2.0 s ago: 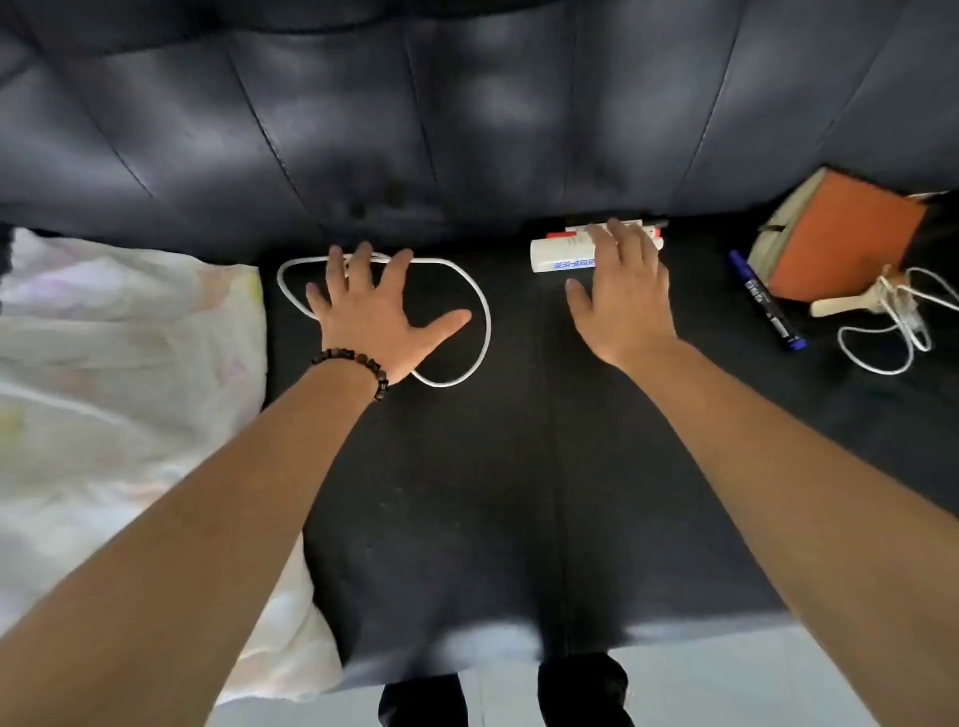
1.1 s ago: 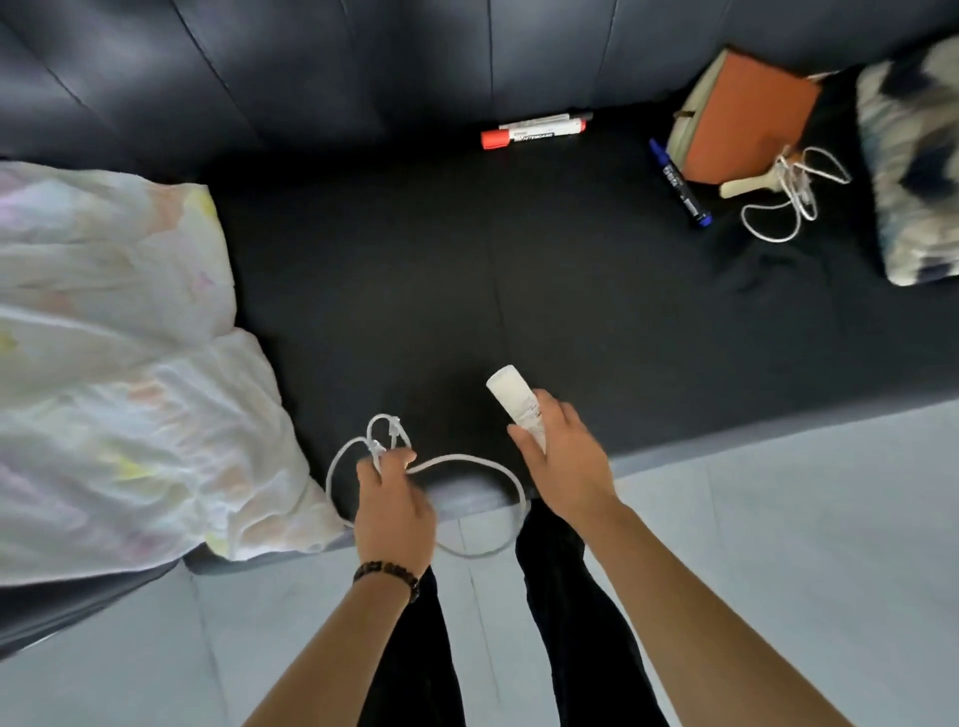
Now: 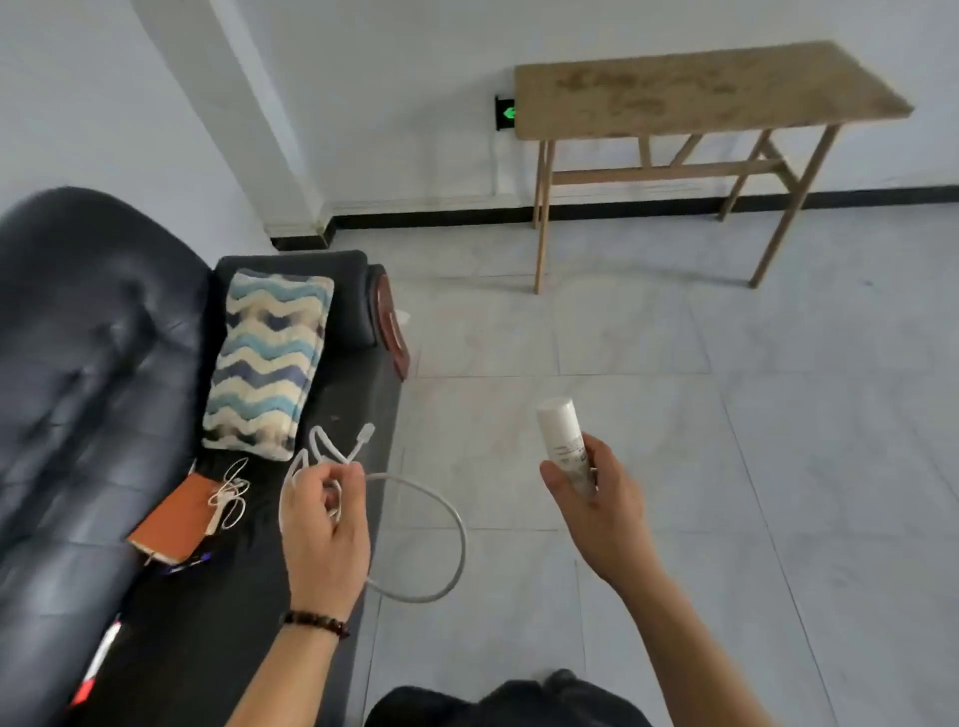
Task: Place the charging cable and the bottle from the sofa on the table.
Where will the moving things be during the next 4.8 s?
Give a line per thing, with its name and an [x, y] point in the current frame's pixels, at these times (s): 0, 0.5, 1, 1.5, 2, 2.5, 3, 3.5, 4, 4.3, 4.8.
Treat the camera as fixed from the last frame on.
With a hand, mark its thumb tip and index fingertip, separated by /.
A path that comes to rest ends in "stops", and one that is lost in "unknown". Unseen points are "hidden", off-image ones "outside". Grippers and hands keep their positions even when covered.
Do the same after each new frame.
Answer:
white charging cable: [367, 495] [603, 292] [792, 108] [824, 15] outside [810, 9] [798, 26] [787, 49] stops
white spray bottle: [568, 447] [758, 306] [938, 163] [932, 25] outside [854, 18] [822, 13] [809, 17] stops
left hand: [356, 465]/[358, 476] [592, 275]/[591, 286] [800, 93]/[781, 109] [823, 12]/[816, 11] outside [811, 9]/[808, 7] [795, 24]/[796, 22] [790, 50]/[786, 51] outside [808, 0]/[793, 2] [859, 9]/outside
right hand: [548, 464]/[562, 441] [741, 308]/[746, 307] [917, 163]/[929, 166] [922, 25]/[928, 25] outside [854, 13]/[860, 17] [826, 5]/[826, 12] [811, 10]/[809, 16] outside outside outside

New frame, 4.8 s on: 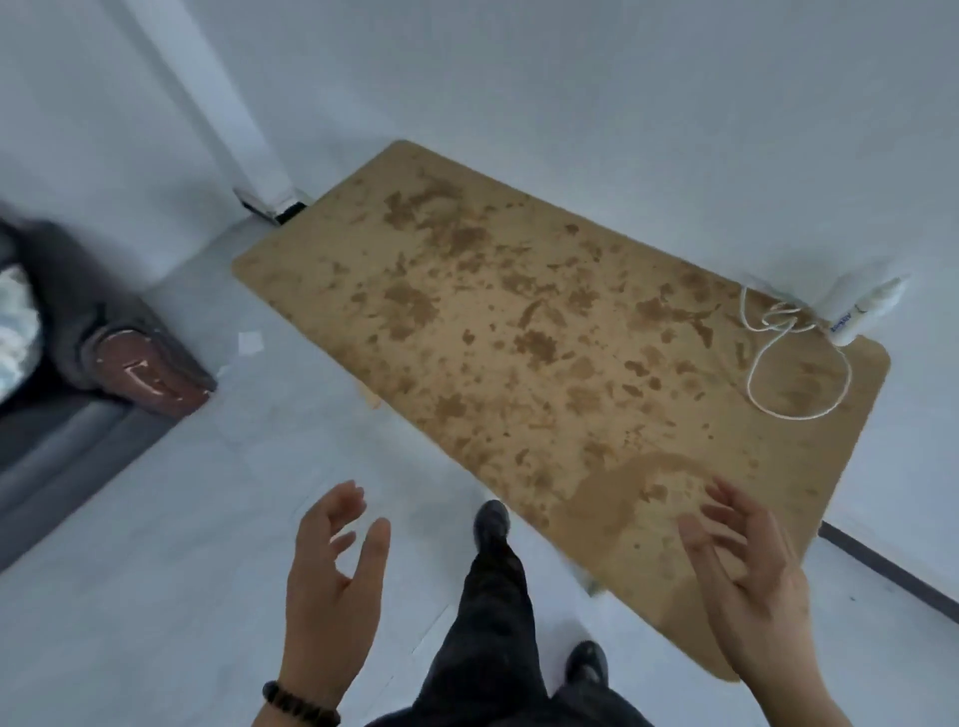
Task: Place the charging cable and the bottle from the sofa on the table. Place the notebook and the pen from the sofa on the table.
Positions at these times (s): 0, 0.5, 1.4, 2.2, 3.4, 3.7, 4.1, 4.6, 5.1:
left hand: [384, 522]/[364, 488] outside outside outside outside outside outside outside outside
right hand: [681, 522]/[703, 482] [174, 693]/[192, 605] outside outside outside outside outside outside outside

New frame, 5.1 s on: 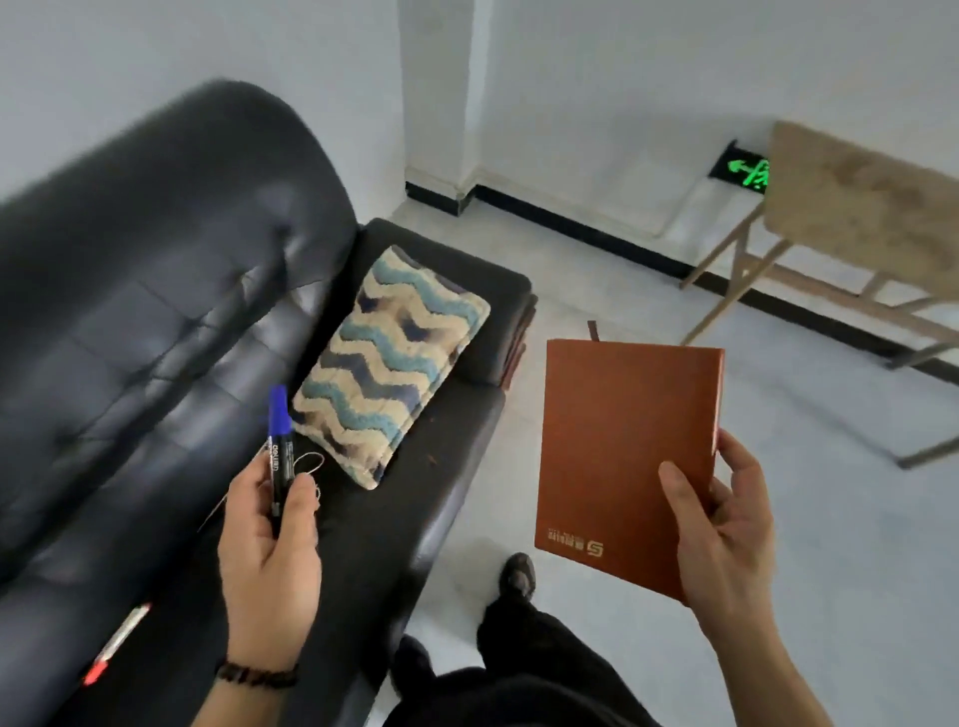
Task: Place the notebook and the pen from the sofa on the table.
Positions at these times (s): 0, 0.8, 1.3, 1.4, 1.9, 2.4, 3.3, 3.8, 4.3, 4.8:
orange-brown notebook: [629, 457] outside outside outside outside outside outside outside outside hidden
blue marker pen: [280, 453] [940, 313] outside outside outside outside outside outside outside hidden
left hand: [302, 475]/[303, 454] [932, 338]/outside outside outside outside outside outside outside outside outside
right hand: [671, 462]/[706, 426] outside outside outside outside outside outside outside outside outside

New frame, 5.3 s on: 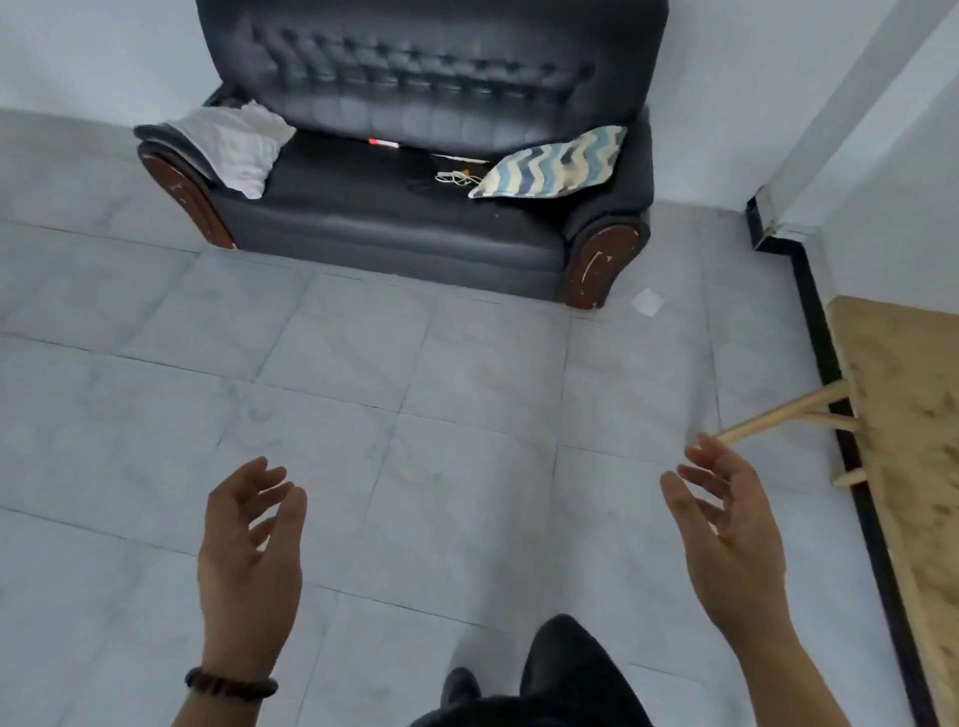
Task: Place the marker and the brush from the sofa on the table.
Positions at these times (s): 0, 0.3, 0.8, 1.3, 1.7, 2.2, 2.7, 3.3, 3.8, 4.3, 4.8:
red-capped white marker: [384, 142] [384, 142] [384, 142] [384, 142] [384, 142] [384, 142] [384, 142] [382, 163] [386, 164] [377, 107] outside
wooden-handled paintbrush: [454, 175] [454, 175] [454, 175] [454, 175] [454, 175] [454, 175] [454, 175] [438, 175] [435, 162] [429, 118] [430, 16]
thin white charging cable: [457, 180] [457, 180] [457, 180] [457, 180] [457, 180] [457, 180] [457, 180] [457, 180] [457, 186] [442, 166] [453, 179]
left hand: [295, 491]/[273, 462] [318, 295]/[304, 272] [257, 128]/[244, 105] outside [352, 15]/[350, 6] [399, 114]/[396, 111] [398, 156]/[394, 147] [392, 155]/[389, 148] [390, 157]/[387, 160] [381, 101]/[380, 106] outside
right hand: [672, 484]/[691, 439] [565, 308]/[586, 289] [439, 94]/[453, 78] outside [438, 20]/[451, 21] [437, 124]/[448, 125] [437, 176]/[451, 177] [435, 180]/[438, 174] [437, 164]/[445, 160] [424, 118]/[430, 126] [418, 18]/[418, 16]

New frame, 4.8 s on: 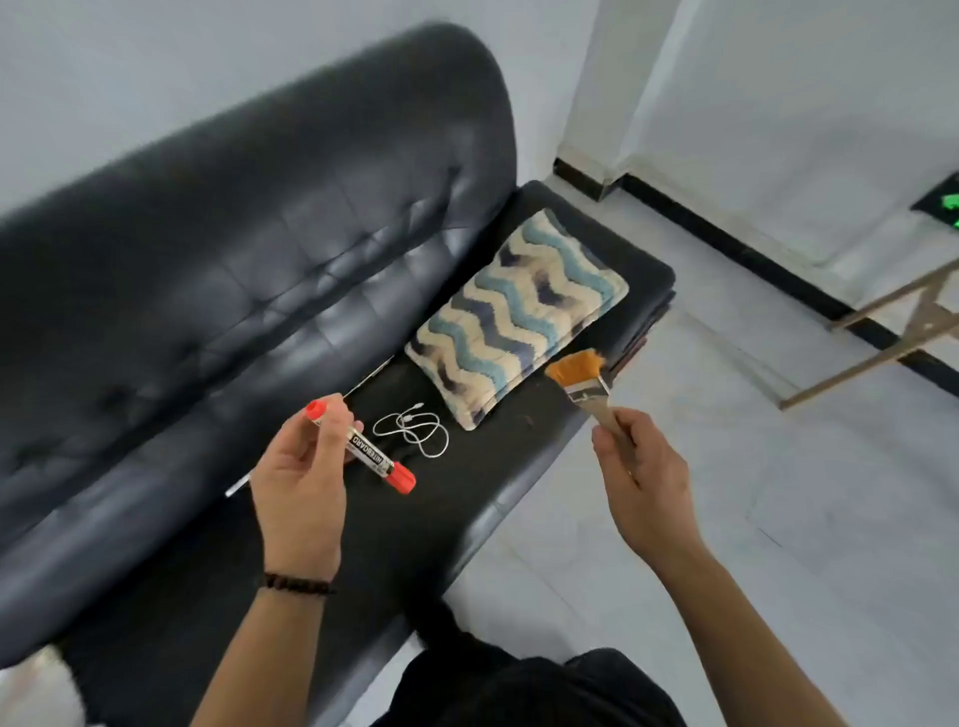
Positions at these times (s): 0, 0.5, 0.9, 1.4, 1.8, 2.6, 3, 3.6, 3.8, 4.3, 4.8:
red-capped white marker: [361, 447] outside outside outside outside outside outside outside stops
wooden-handled paintbrush: [590, 397] outside outside outside outside outside outside outside stops
left hand: [341, 407]/[349, 399] outside outside outside outside outside outside outside outside outside outside
right hand: [601, 430]/[598, 427] outside outside outside outside outside outside outside outside outside outside

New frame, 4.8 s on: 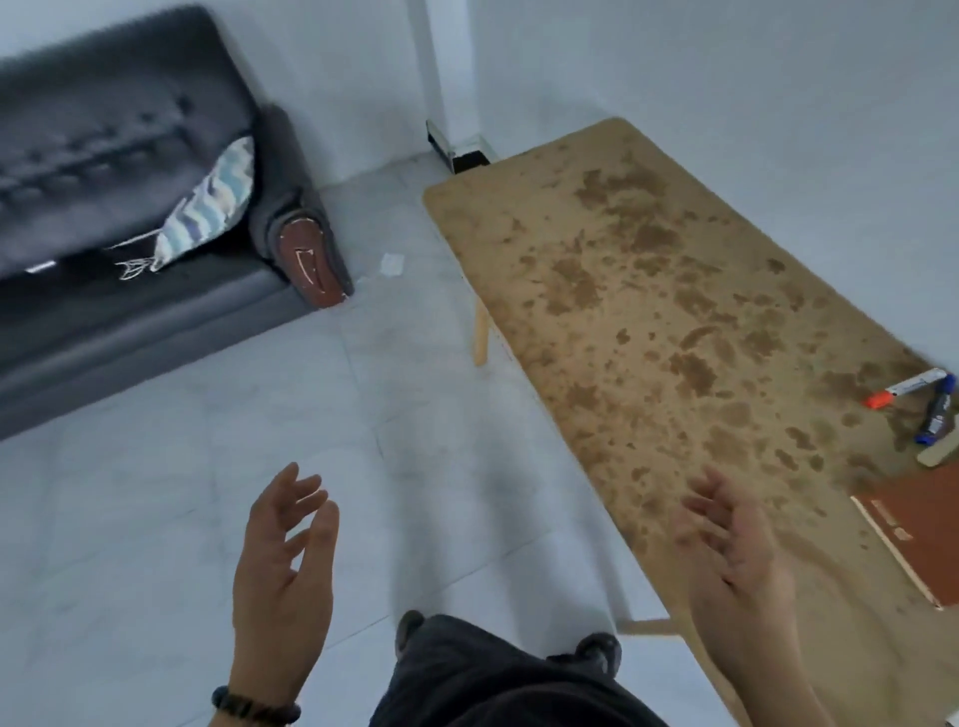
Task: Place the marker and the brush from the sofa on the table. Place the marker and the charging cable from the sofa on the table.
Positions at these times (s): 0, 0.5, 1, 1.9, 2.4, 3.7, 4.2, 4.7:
black-capped white marker: [45, 265] [45, 265] [45, 265] [45, 265] [45, 265] [60, 264] [43, 272] outside
thin white charging cable: [136, 268] [136, 268] [136, 268] [136, 268] [136, 268] [131, 270] [99, 280] outside
left hand: [328, 507]/[304, 464] outside outside outside outside [56, 267]/[53, 266] [45, 271]/[44, 275] outside
right hand: [666, 516]/[688, 477] [202, 464]/[220, 410] [69, 334]/[98, 303] outside outside [120, 269]/[134, 268] [98, 278]/[96, 276] outside

